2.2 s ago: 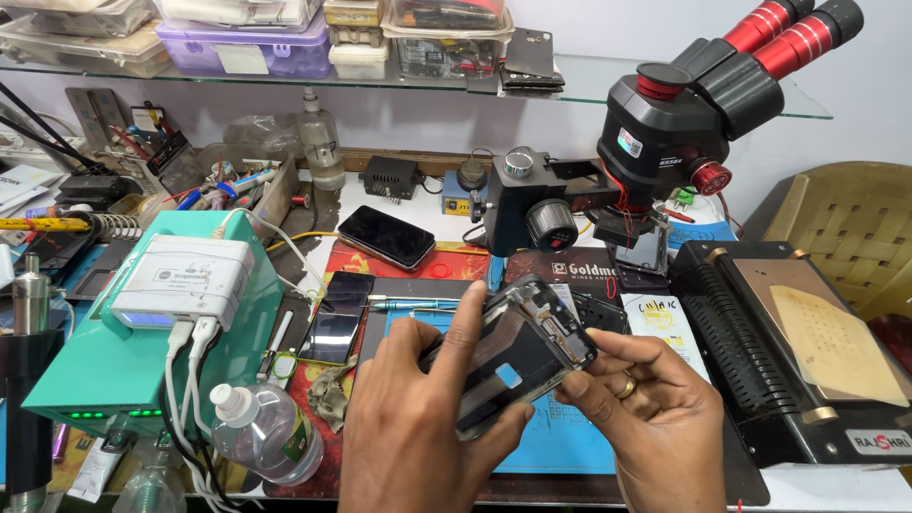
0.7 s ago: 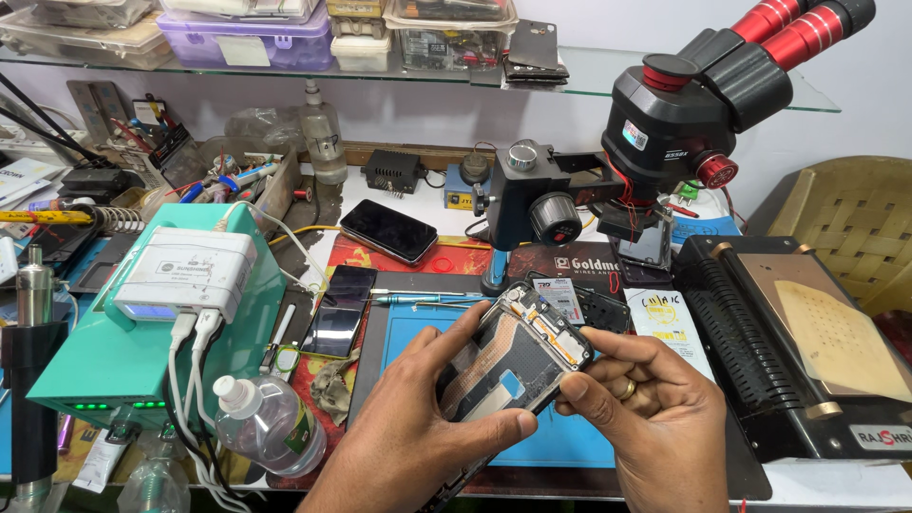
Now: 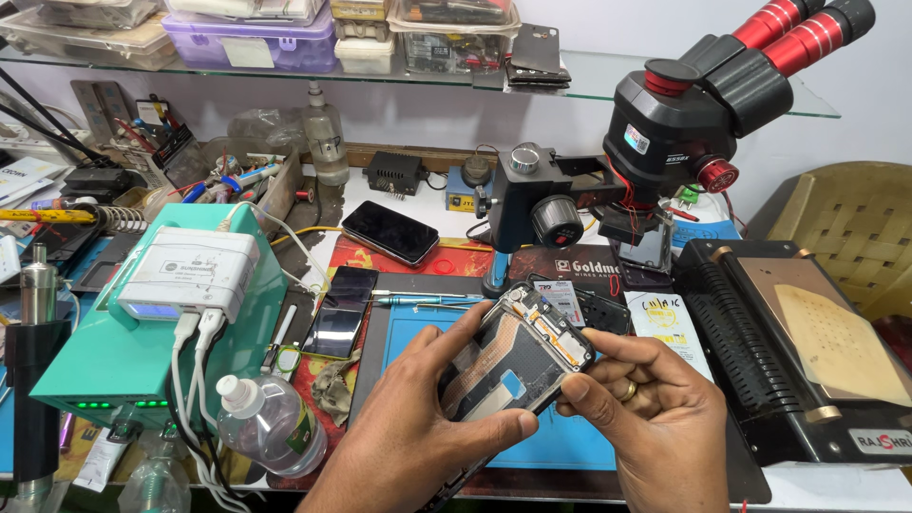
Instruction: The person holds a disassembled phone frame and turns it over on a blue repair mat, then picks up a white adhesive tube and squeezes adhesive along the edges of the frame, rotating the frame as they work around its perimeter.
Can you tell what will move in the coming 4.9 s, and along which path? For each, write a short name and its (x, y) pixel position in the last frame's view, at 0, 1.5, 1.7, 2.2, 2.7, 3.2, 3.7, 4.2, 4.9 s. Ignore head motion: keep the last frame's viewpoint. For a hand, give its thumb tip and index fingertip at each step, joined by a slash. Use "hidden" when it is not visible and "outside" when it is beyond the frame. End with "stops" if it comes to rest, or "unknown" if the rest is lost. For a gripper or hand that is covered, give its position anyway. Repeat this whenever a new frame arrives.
disassembled phone frame: (499, 370) (503, 364) (502, 364) (500, 340) (492, 347) stops
left hand: (531, 430)/(478, 311) (533, 421)/(483, 313) (531, 420)/(481, 312) (523, 394)/(481, 280) (507, 385)/(490, 309) (500, 389)/(498, 323) stops
right hand: (573, 383)/(586, 340) (571, 379)/(584, 343) (571, 379)/(583, 343) (557, 364)/(568, 335) (531, 368)/(540, 351) (523, 379)/(539, 366) stops

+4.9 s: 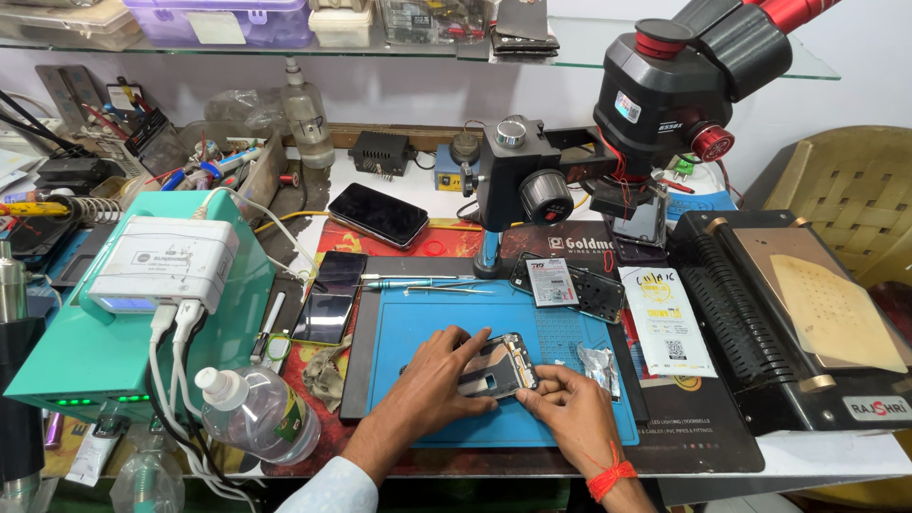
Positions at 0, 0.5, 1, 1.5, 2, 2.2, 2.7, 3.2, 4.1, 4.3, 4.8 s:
disassembled phone frame: (472, 370) (472, 372) (467, 378) (455, 386) (452, 377) stops
small silvery plastic packet: (600, 368) (600, 368) (600, 368) (600, 368) (600, 368) (600, 368) (600, 368) (600, 368) (600, 368) (568, 365) (570, 351)
tiny white piece: hidden hidden (546, 364) (546, 364) (546, 364) (546, 364) (541, 360) (536, 356) (608, 337) stops
left hand: (489, 411)/(486, 329) (486, 415)/(493, 333) (472, 422)/(478, 328) (430, 433)/(433, 339) (480, 393)/(472, 344) (521, 379)/(520, 355) (536, 367)/(534, 361) (531, 348)/(534, 350) (586, 392)/(551, 324) (587, 397)/(562, 327) (575, 377)/(552, 324)
right hand: (519, 395)/(531, 374) (522, 393)/(530, 379) (562, 372)/(565, 363) (542, 390)/(543, 382) (628, 361)/(632, 355) (614, 373)/(617, 367) (597, 376)/(601, 369) (568, 360)/(570, 353) (611, 346)/(611, 331) (614, 347)/(612, 338) (616, 351)/(613, 339)

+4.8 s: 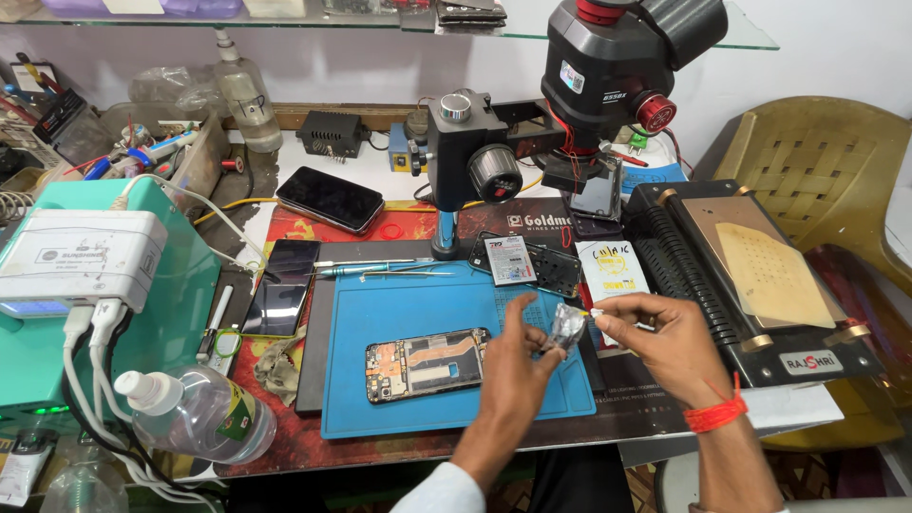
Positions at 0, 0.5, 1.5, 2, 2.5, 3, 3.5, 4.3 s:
small silvery plastic packet: (566, 329) (513, 337) (505, 336) (497, 325) (464, 344) (451, 341) (272, 223) (254, 225)
tiny white piece: (596, 312) (533, 324) hidden hidden hidden hidden hidden hidden
left hand: (560, 354)/(532, 299) (511, 354)/(490, 315) (506, 340)/(479, 319) (495, 336)/(473, 316) (470, 339)/(463, 324) (451, 335)/(451, 328) (310, 219)/(288, 210) (416, 411)/(405, 330)
right hand: (601, 323)/(596, 311) (543, 334)/(536, 311) (536, 332)/(533, 323) (531, 310)/(522, 282) (490, 318)/(485, 323) (476, 331)/(470, 302) (495, 328)/(494, 309) (488, 399)/(479, 313)

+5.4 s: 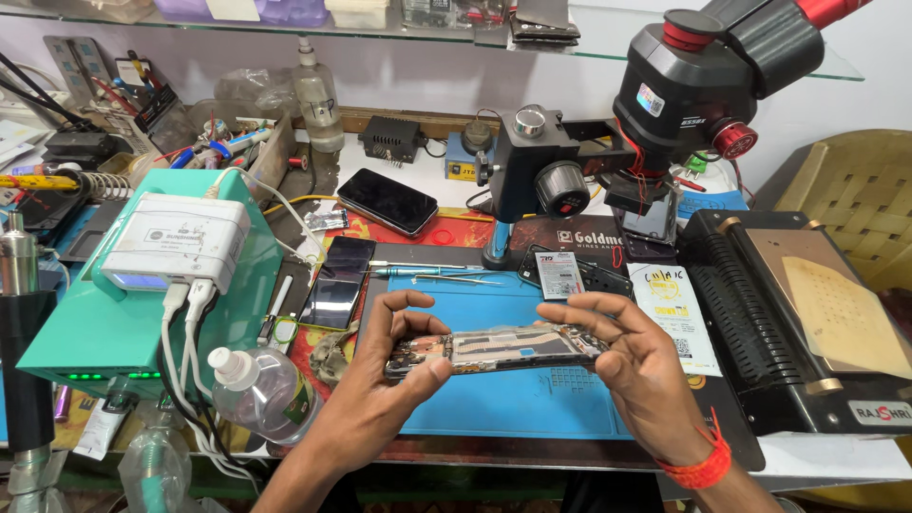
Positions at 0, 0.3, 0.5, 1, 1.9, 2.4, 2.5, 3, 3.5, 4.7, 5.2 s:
disassembled phone frame: (494, 349) (505, 343) (502, 350) (507, 358) (538, 393) (502, 353) (505, 350) (499, 346) (500, 341) (495, 355) (488, 349)
left hand: (445, 364)/(428, 304) (465, 361)/(438, 310) (468, 370)/(439, 316) (471, 392)/(445, 325) (458, 424)/(434, 352) (488, 418)/(428, 301) (488, 413)/(418, 278) (448, 353)/(438, 313) (448, 348)/(437, 322) (436, 367)/(427, 367) (435, 373)/(423, 361)
right hand: (605, 365)/(580, 298) (635, 335)/(572, 282) (625, 334)/(569, 287) (627, 349)/(587, 304) (678, 425)/(643, 338) (622, 320)/(585, 277) (606, 323)/(572, 289) (579, 328)/(560, 309) (576, 335)/(563, 318) (564, 400)/(560, 318) (537, 404)/(544, 308)

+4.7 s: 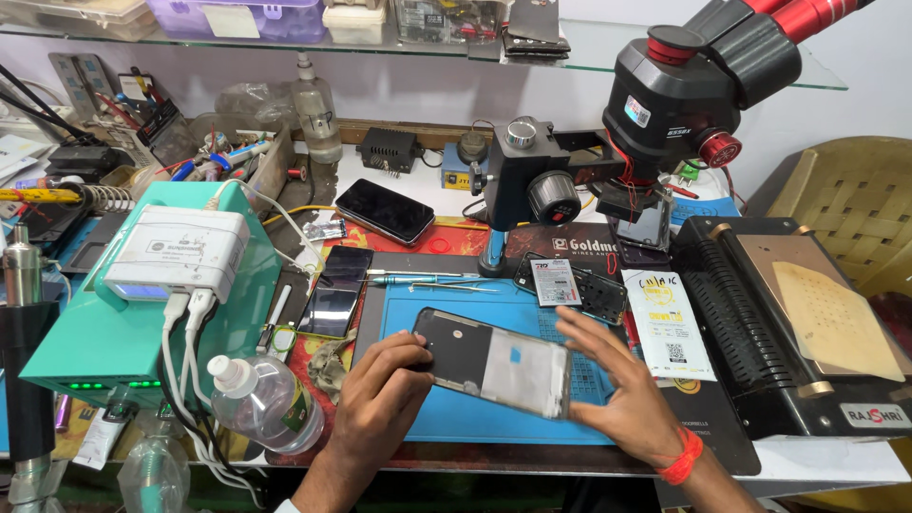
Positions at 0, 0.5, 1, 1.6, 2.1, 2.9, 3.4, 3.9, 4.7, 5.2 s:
left hand: (434, 376)/(424, 376) (432, 382)/(421, 371) (420, 360)/(421, 345) (423, 361)/(426, 353) (432, 380)/(424, 366) (436, 424)/(425, 327) (440, 425)/(425, 327) (440, 421)/(427, 337) (441, 419)/(428, 337) (434, 419)/(421, 342)
right hand: (561, 407)/(556, 327) (535, 412)/(540, 317) (535, 407)/(550, 321) (535, 409)/(545, 322) (532, 415)/(529, 324) (541, 412)/(558, 315) (542, 419)/(553, 315) (544, 402)/(562, 317) (546, 390)/(560, 321) (621, 344)/(620, 318)

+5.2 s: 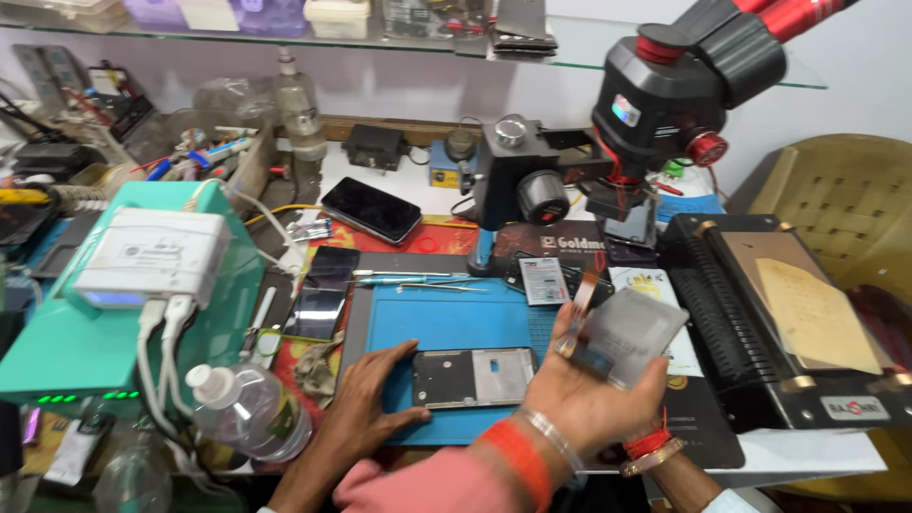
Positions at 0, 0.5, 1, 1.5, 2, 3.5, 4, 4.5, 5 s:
left hand: (423, 419)/(409, 341) (408, 395)/(405, 345) (406, 401)/(404, 347) (421, 422)/(409, 346) (426, 405)/(420, 336) (224, 429)/(212, 406) unknown
right hand: (608, 340)/(607, 314) (619, 376)/(622, 355) (639, 382)/(631, 381) (609, 399)/(596, 401) (523, 369)/(526, 342) (497, 399)/(507, 332) (500, 395)/(512, 334) (505, 397)/(514, 335) (532, 357)/(513, 326)

